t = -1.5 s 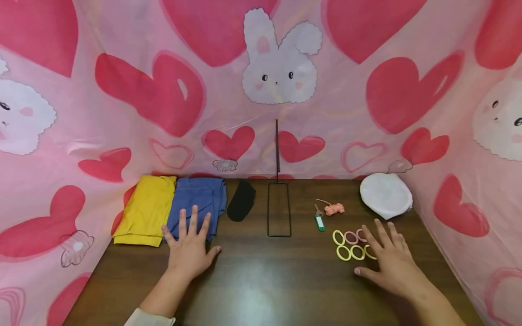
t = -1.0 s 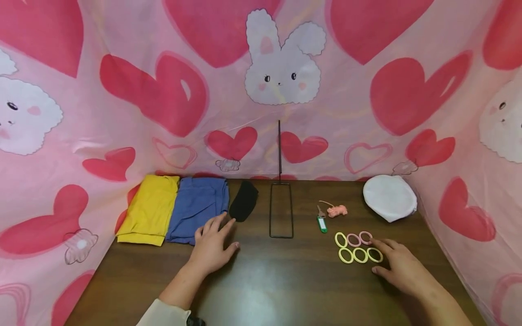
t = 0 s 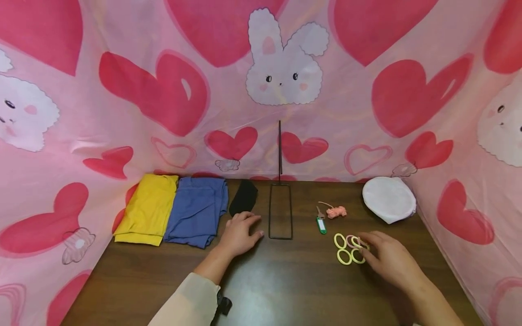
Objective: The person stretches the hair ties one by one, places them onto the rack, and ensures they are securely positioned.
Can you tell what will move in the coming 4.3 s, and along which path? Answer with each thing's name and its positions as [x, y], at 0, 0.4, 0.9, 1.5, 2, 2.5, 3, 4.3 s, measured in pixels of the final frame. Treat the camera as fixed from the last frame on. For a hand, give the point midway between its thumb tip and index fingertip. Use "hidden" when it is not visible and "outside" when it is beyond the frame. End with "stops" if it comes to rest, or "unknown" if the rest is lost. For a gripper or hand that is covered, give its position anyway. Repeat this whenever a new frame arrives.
yellow hair tie: [360, 243] [336, 233] [314, 220] [294, 195] [287, 179] [285, 171] [286, 156] [277, 129]
left hand: [262, 226] [268, 225] stops
right hand: [360, 245] [337, 235] [314, 222] [294, 199] [285, 182] [285, 175] [285, 157] [291, 135]

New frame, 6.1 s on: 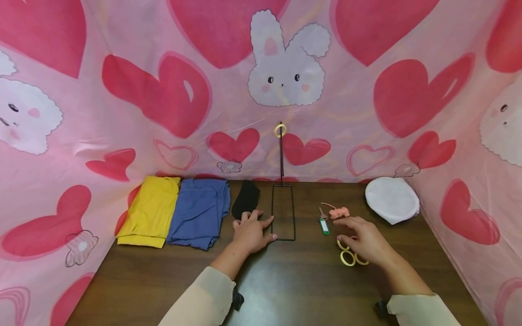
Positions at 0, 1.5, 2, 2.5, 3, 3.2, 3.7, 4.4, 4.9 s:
yellow hair tie: [343, 243] [340, 239] [331, 234] [318, 224] [303, 210] [299, 204] [293, 188] [287, 174] [286, 164]
right hand: [338, 232] [341, 239] [335, 232] [321, 224] [306, 209] [303, 203] [298, 189] [291, 178] [288, 168]

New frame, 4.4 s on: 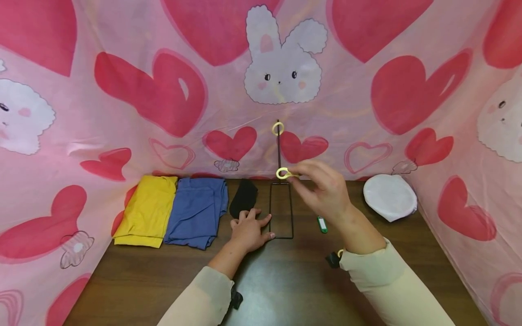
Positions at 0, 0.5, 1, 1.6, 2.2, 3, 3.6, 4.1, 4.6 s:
yellow hair tie: [284, 173] [284, 162] [282, 148] [281, 135] stops
right hand: [288, 176] [285, 166] [281, 151] [282, 136] [289, 139] [308, 174] [324, 193] [337, 209] [346, 219]

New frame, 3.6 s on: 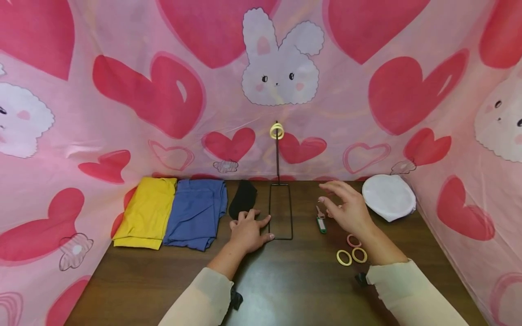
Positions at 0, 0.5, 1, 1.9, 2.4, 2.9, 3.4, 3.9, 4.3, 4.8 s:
pink hair tie: [354, 240] [354, 240] [354, 240] [354, 240] [354, 240] [354, 240] [350, 238] [340, 230] [331, 224] [320, 214]
right hand: [322, 194] [335, 210] [345, 220] [356, 226] [359, 236] [356, 240] [352, 236] [344, 228] [334, 221] [325, 213]

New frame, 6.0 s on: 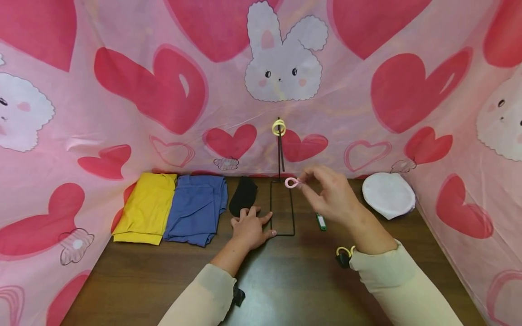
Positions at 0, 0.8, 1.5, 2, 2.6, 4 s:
pink hair tie: [292, 183] [294, 168] [284, 166] [285, 155] [283, 141] [279, 131]
right hand: [300, 184] [296, 172] [291, 168] [287, 159] [286, 145] [300, 158]

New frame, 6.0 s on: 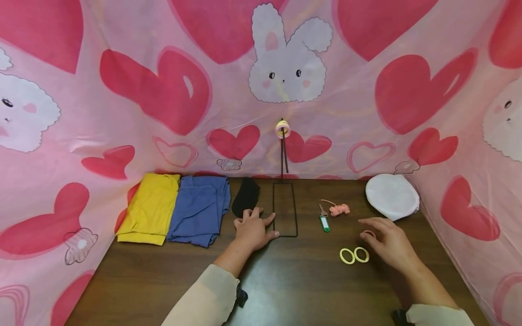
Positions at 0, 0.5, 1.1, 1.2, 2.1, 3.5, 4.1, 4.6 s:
pink hair tie: [369, 236] [369, 236] [369, 236] [369, 236] [354, 229] [297, 183] [288, 172] [287, 164]
right hand: [363, 230] [369, 236] [370, 236] [370, 236] [357, 228] [306, 171] [297, 161] [293, 153]

